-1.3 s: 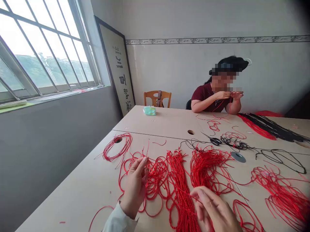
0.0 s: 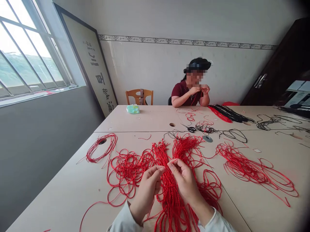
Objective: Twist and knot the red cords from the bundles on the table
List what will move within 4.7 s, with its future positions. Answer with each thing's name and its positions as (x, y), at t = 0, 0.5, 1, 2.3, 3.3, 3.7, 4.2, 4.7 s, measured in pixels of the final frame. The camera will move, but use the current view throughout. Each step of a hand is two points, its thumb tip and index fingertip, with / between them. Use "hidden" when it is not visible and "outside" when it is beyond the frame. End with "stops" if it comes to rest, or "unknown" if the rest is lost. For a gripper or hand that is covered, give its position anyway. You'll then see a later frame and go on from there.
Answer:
long red cord: (166, 167) (149, 172) (162, 168) (164, 169) (165, 171) (165, 171) (165, 171) (161, 170)
left hand: (165, 169)/(165, 172) (150, 158)/(149, 160) (161, 165)/(162, 170) (164, 172)/(163, 173) (166, 172)/(163, 174) (166, 172)/(164, 172) (165, 171)/(162, 175) (160, 168)/(159, 172)
right hand: (170, 163)/(168, 167) (147, 190)/(146, 182) (166, 166)/(161, 169) (166, 170)/(164, 169) (166, 169)/(164, 169) (166, 170)/(165, 172) (166, 171)/(164, 172) (162, 180)/(159, 175)

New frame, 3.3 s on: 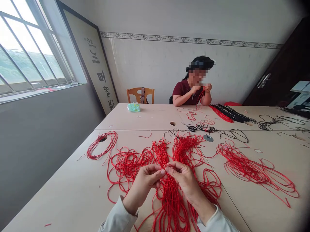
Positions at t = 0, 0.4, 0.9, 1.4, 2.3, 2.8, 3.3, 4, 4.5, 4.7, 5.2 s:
long red cord: (165, 169) (165, 169) (165, 169) (161, 168) (165, 174) (168, 174) (169, 176) (164, 180) (165, 169) (167, 165) (175, 170)
left hand: (166, 170)/(163, 172) (166, 170)/(164, 170) (165, 169)/(162, 173) (160, 166)/(159, 170) (162, 166)/(162, 171) (167, 175)/(167, 181) (167, 179)/(165, 186) (161, 179)/(161, 185) (151, 175)/(150, 181) (151, 174)/(150, 181) (167, 170)/(173, 172)
right hand: (166, 167)/(164, 167) (166, 169)/(165, 170) (166, 169)/(164, 170) (162, 178)/(159, 173) (173, 180)/(171, 181) (171, 170)/(170, 173) (169, 169)/(171, 177) (169, 181)/(167, 178) (186, 154)/(187, 157) (197, 150)/(193, 150) (185, 184)/(191, 191)

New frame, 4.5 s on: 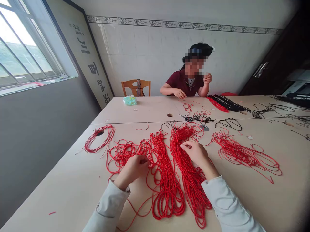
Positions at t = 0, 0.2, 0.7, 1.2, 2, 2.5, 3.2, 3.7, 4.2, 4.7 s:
long red cord: (162, 158) (164, 154) (171, 158) (165, 161) (169, 161) (169, 160) (168, 163) stops
left hand: (149, 164)/(147, 170) (149, 163)/(148, 169) (163, 158)/(169, 160) (165, 162)/(165, 162) (168, 164)/(169, 168) (166, 165)/(167, 164) (163, 166)/(164, 167) (163, 167)/(165, 169) (165, 167)/(162, 168) (166, 166)/(166, 165)
right hand: (182, 143)/(183, 146) (192, 138)/(188, 139) (179, 169)/(185, 174) (167, 166)/(169, 171) (172, 158)/(174, 165) (173, 160)/(172, 161) (172, 163)/(172, 163) (173, 163)/(170, 162) stops

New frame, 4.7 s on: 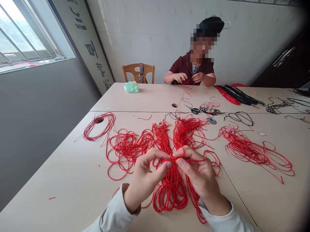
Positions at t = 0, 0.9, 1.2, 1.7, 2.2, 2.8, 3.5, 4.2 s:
left hand: (171, 162)/(170, 162) (169, 161)/(170, 162) (171, 160)/(174, 160) (175, 166)/(176, 165) (174, 166)/(174, 164) (174, 164)/(174, 164) (173, 164)/(174, 164) (173, 163)/(172, 167)
right hand: (178, 160)/(175, 157) (177, 160)/(176, 161) (178, 160)/(176, 158) (181, 154)/(178, 155) (182, 156)/(179, 158) (181, 156)/(180, 157) (182, 156)/(180, 159) (177, 159)/(176, 160)

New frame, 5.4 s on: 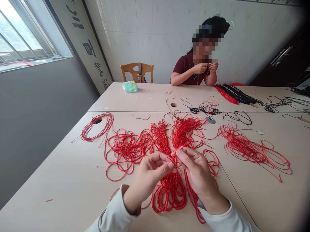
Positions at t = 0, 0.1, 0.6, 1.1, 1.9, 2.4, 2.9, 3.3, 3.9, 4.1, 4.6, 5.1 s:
left hand: (175, 165)/(172, 166) (176, 167)/(172, 166) (175, 168)/(172, 166) (167, 156)/(167, 158) (168, 157)/(169, 161) (170, 159)/(170, 165) (172, 161)/(172, 167) (173, 163)/(172, 168) (174, 163)/(172, 166) stops
right hand: (177, 151)/(182, 163) (178, 151)/(181, 162) (178, 151)/(177, 157) (177, 154)/(176, 155) (178, 153)/(177, 157) (176, 153)/(175, 158) (174, 155)/(175, 161) (175, 156)/(176, 160) (177, 156)/(177, 157) stops

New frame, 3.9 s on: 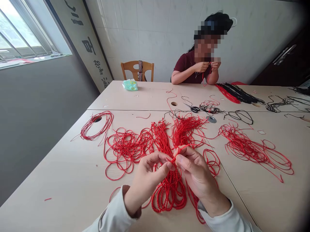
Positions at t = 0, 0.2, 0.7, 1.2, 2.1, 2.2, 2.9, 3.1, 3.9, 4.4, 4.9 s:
left hand: (174, 162)/(172, 165) (174, 163)/(172, 165) (174, 164)/(174, 163) (173, 164)/(173, 164) (175, 165)/(173, 164) (175, 165)/(173, 164) (174, 165)/(171, 164) (173, 164)/(171, 163) (170, 158)/(170, 163) stops
right hand: (177, 156)/(178, 156) (177, 155)/(177, 157) (180, 155)/(179, 157) (180, 154)/(179, 156) (180, 155)/(179, 155) (180, 155)/(179, 155) (180, 155)/(178, 155) (180, 154)/(178, 156) (178, 154)/(178, 159) (175, 153)/(179, 162) (179, 150)/(180, 163)

